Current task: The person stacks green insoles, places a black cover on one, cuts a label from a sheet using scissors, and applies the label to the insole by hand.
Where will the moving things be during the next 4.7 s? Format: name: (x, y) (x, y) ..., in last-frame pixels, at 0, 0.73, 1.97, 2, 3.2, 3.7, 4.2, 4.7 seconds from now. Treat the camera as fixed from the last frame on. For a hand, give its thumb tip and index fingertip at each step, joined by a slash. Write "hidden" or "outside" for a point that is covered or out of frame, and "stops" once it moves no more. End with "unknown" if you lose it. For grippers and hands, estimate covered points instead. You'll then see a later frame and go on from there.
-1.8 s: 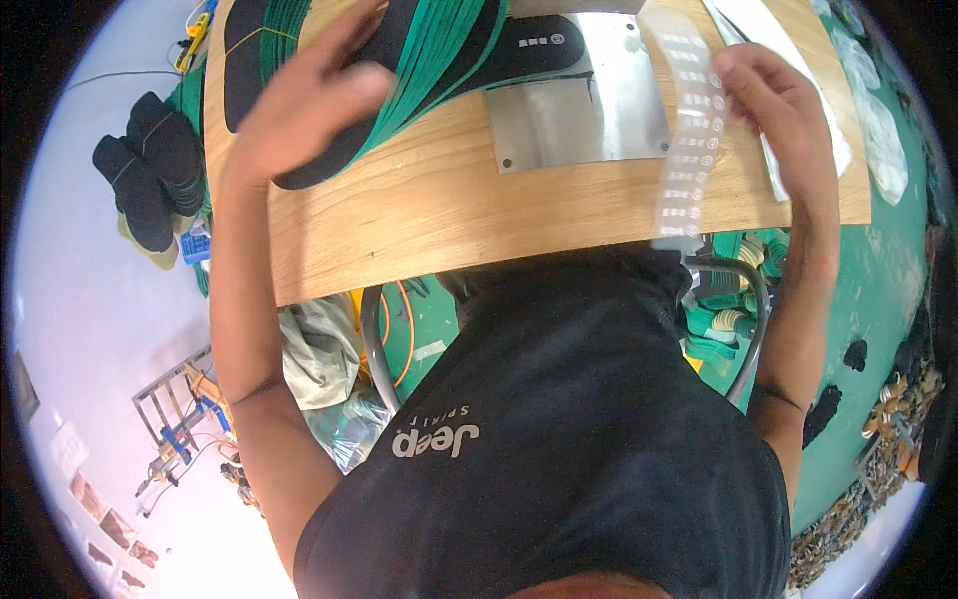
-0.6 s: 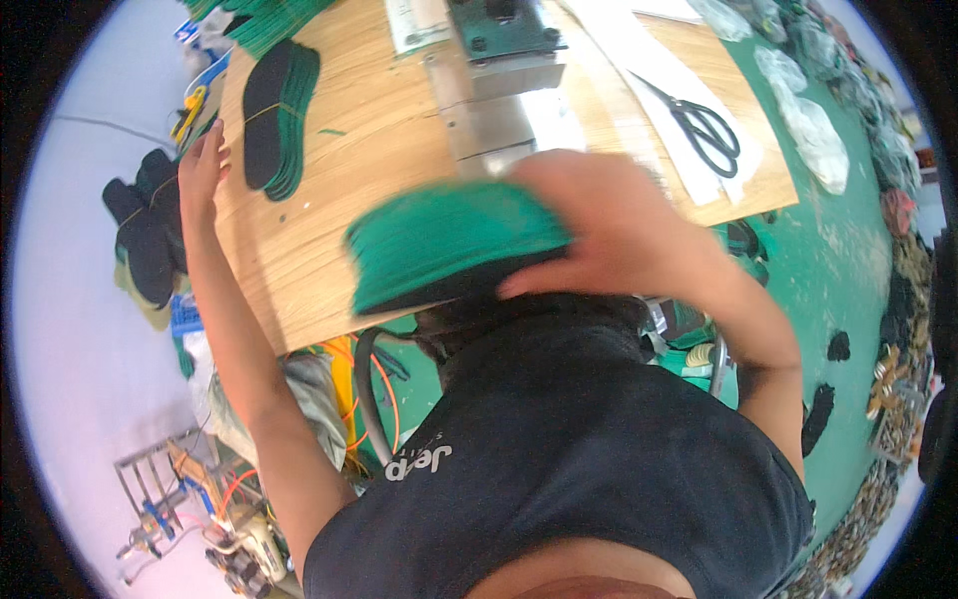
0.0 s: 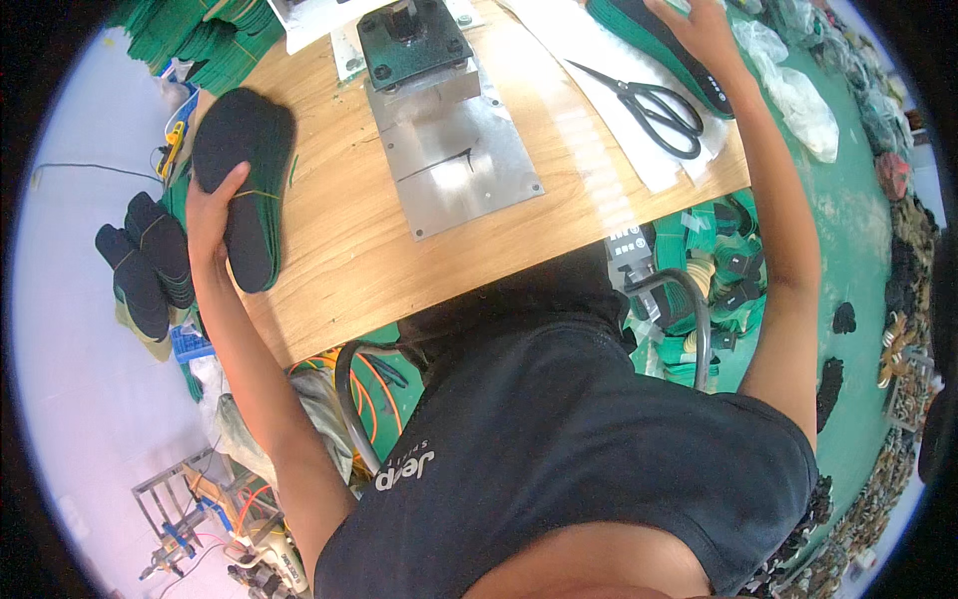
stack of green and black insoles: (247, 180) (299, 235) (374, 250) (373, 248) (373, 252) (364, 248) (360, 247) (398, 238)
yellow rubber band: (256, 193) (329, 334) (460, 161) (452, 164) (494, 158) (495, 162) (514, 148) (532, 135)
left hand: (239, 162)/(223, 157) (255, 269)/(278, 229) (320, 305)/(258, 230) (322, 302)/(257, 228) (328, 305)/(273, 245) (329, 305)/(278, 246) (303, 297)/(262, 248) (260, 257)/(274, 220)
right hand: (648, 11)/outside (416, 375)/(422, 351) (449, 254)/(413, 182) (442, 259)/(406, 186) (468, 238)/(435, 158) (469, 237)/(438, 166) (464, 220)/(444, 155) (531, 131)/(487, 131)

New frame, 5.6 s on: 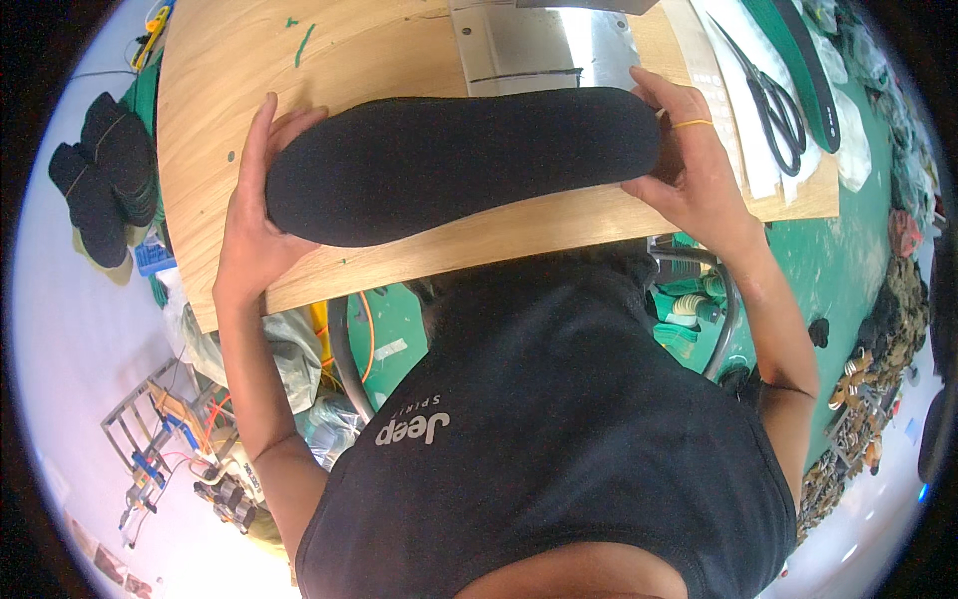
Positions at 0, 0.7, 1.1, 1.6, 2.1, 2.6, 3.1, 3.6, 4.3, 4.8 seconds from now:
stack of green and black insoles: (464, 159) (426, 59) (423, 59) (429, 62) (431, 51) stops
translucent strip of logo labels: (718, 112) (718, 112) (718, 112) (718, 112) (711, 90) (716, 132) (649, 180) (636, 190) (679, 204) (682, 206)
black scissors: (766, 99) (766, 99) (766, 99) (766, 99) (766, 99) (766, 99) (767, 97) (801, 208) (716, 259) (719, 259)
yellow rubber band: (690, 123) hidden hidden hidden (738, 108) (752, 131) (792, 175) (828, 226) (749, 261) (749, 262)
left hand: (354, 223)/(281, 93) (315, 129)/(264, 25) (307, 126)/(255, 28) (309, 128)/(260, 29) (350, 169)/(361, 154) (624, 159)/(615, 154) (636, 159)/(639, 157) (632, 136)/(637, 136) (674, 180)/(666, 182) (673, 176)/(664, 182)
right hand: (619, 172)/(635, 75) (587, 53)/(600, 1) (601, 55)/(614, 22) (613, 58)/(616, 4) (693, 108)/(699, 89) (718, 129)/(722, 117) (783, 124)/(801, 99) (802, 250)/(792, 174) (721, 348)/(709, 222) (718, 336)/(709, 218)

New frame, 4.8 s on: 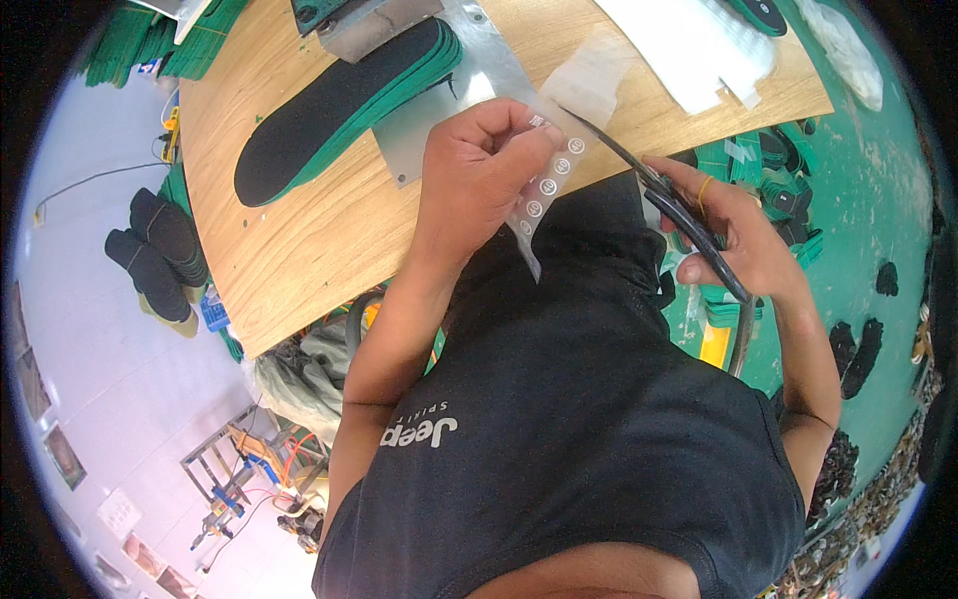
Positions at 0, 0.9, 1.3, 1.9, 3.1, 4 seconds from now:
stack of green and black insoles: (347, 112) (347, 112) (347, 112) (347, 112) (347, 112) (367, 111)
translucent strip of logo labels: (558, 153) (570, 166) (542, 162) (494, 250) (433, 218) (490, 71)
black scissors: (666, 199) (665, 228) (708, 50) (693, 23) stops
yellow rubber band: (704, 190) (712, 231) (761, 47) (799, 175) (529, 182) hidden
left hand: (552, 129)/(552, 139) (562, 152)/(560, 157) (515, 136)/(535, 151) (480, 216)/(489, 224) (407, 221)/(405, 193) (206, 165)/(239, 126)
right hand: (677, 285)/(653, 161) (667, 294)/(661, 208) (726, 79)/(732, 27) (713, 183)/(725, 114) (463, 232)/(463, 183) (518, 3)/(494, 7)

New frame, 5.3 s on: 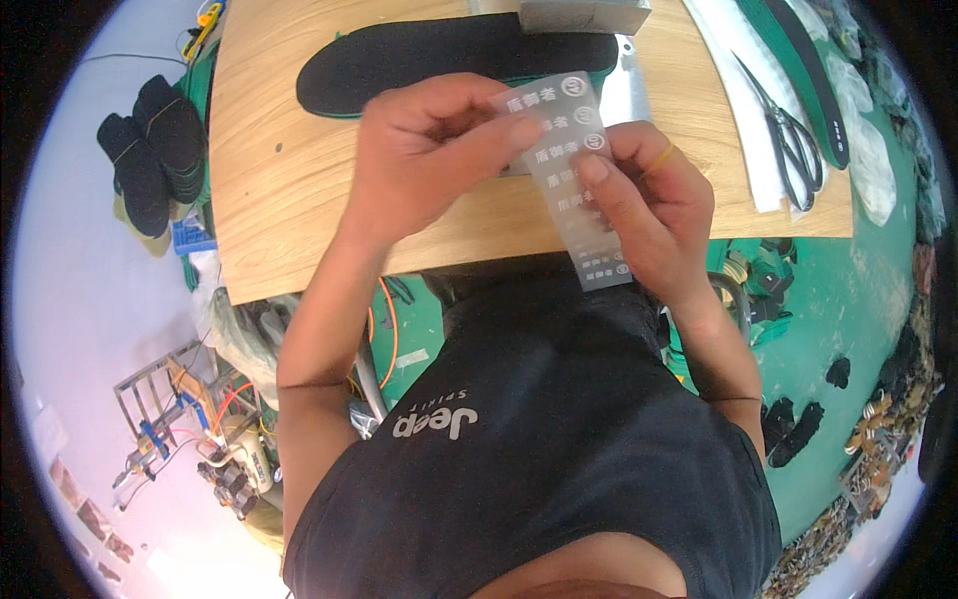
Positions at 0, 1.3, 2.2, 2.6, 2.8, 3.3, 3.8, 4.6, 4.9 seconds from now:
stack of green and black insoles: (449, 57) (471, 58) (472, 60) (469, 59) (479, 64) (470, 63) (473, 63) (478, 54) (477, 56)
translucent strip of logo labels: (569, 172) (585, 128) (583, 137) (582, 134) (602, 147) (598, 125) (594, 124) (608, 132) (649, 126)
left hand: (525, 130)/(529, 116) (486, 100)/(461, 14) (490, 103)/(470, 14) (489, 90)/(483, 35) (465, 79)/(461, 31) (408, 47)/(414, 42) (414, 54)/(417, 48) (474, 66)/(470, 8) (463, 49)/(463, 0)
right hand: (586, 165)/(583, 160) (590, 71)/(578, 98) (591, 66)/(571, 88) (597, 70)/(579, 87) (618, 123)/(606, 153) (601, 73)/(589, 98) (601, 69)/(590, 97) (639, 99)/(622, 118) (679, 84)/(660, 101)

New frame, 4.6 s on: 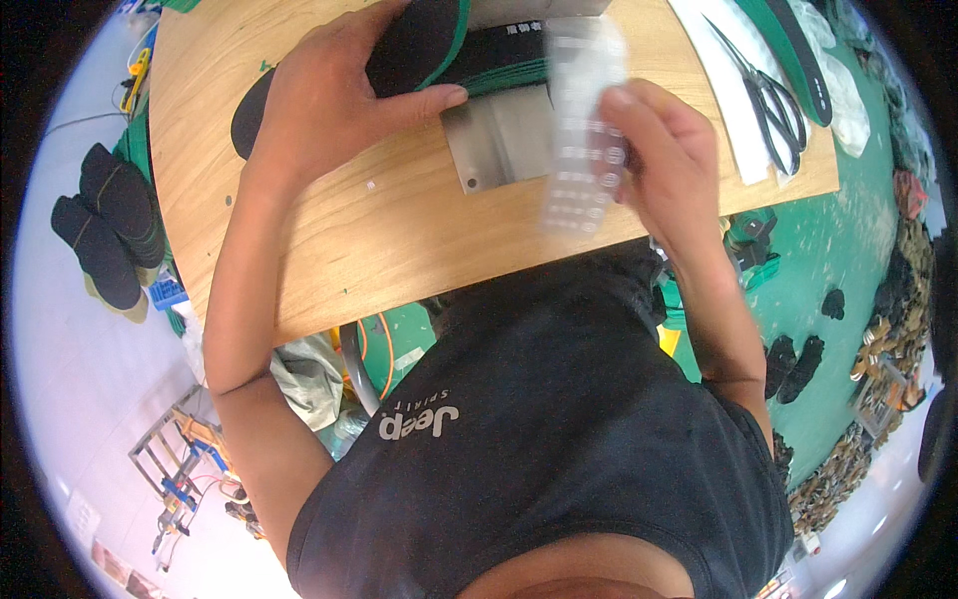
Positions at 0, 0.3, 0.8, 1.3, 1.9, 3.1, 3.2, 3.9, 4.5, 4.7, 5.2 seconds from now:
stack of green and black insoles: (424, 57) (422, 61) (411, 69) (412, 62) (417, 66) (422, 66) (424, 65) (392, 78) (406, 79) (420, 61) (401, 72)
translucent strip of logo labels: (584, 127) (626, 112) (564, 112) (565, 122) (608, 106) (561, 118) (561, 117) (557, 105) (557, 112) (555, 107) (607, 90)
left hand: (421, 72)/(406, 6) (406, 56)/outside (323, 57)/(311, 34) (418, 68)/(401, 9) (392, 57)/(389, 15) (442, 103)/(411, 39) (444, 104)/(414, 37) (299, 57)/(284, 22) (358, 71)/(345, 36) (438, 92)/(411, 40) (370, 61)/(354, 18)
right hand: (616, 86)/(598, 109) (657, 62)/(637, 83) (563, 54)/(563, 91) (562, 53)/(567, 95) (649, 60)/(628, 83) (565, 65)/(566, 101) (566, 66)/(567, 101) (559, 66)/(565, 109) (561, 61)/(567, 103) (561, 64)/(567, 106) (615, 75)/(606, 110)

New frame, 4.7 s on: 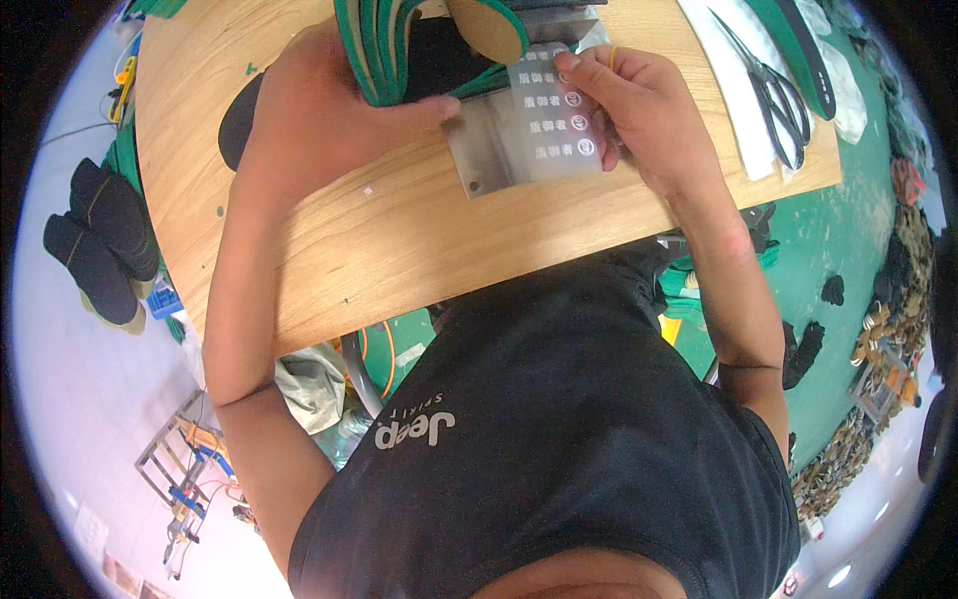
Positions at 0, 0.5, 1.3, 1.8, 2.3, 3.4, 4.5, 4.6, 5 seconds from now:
stack of green and black insoles: (412, 57) (392, 69) (375, 76) (412, 61) (367, 80) (408, 62) (353, 93) stops
translucent strip of logo labels: (555, 102) (610, 84) (550, 83) (545, 92) (556, 82) (537, 80) (528, 66) (529, 66) (526, 80)
left hand: (431, 90)/(401, 35) (358, 59)/(340, 15) (297, 61)/(265, 33) (433, 98)/(405, 32) (296, 63)/(275, 28) (429, 93)/(387, 44) (279, 74)/(259, 42) (286, 65)/(261, 30) (300, 74)/(268, 50)
right hand: (561, 57)/(568, 100) (619, 68)/(609, 105) (555, 64)/(563, 108) (563, 68)/(563, 104) (580, 74)/(580, 116) (556, 64)/(567, 102) (552, 65)/(572, 107) (550, 65)/(570, 107) (554, 67)/(565, 104)

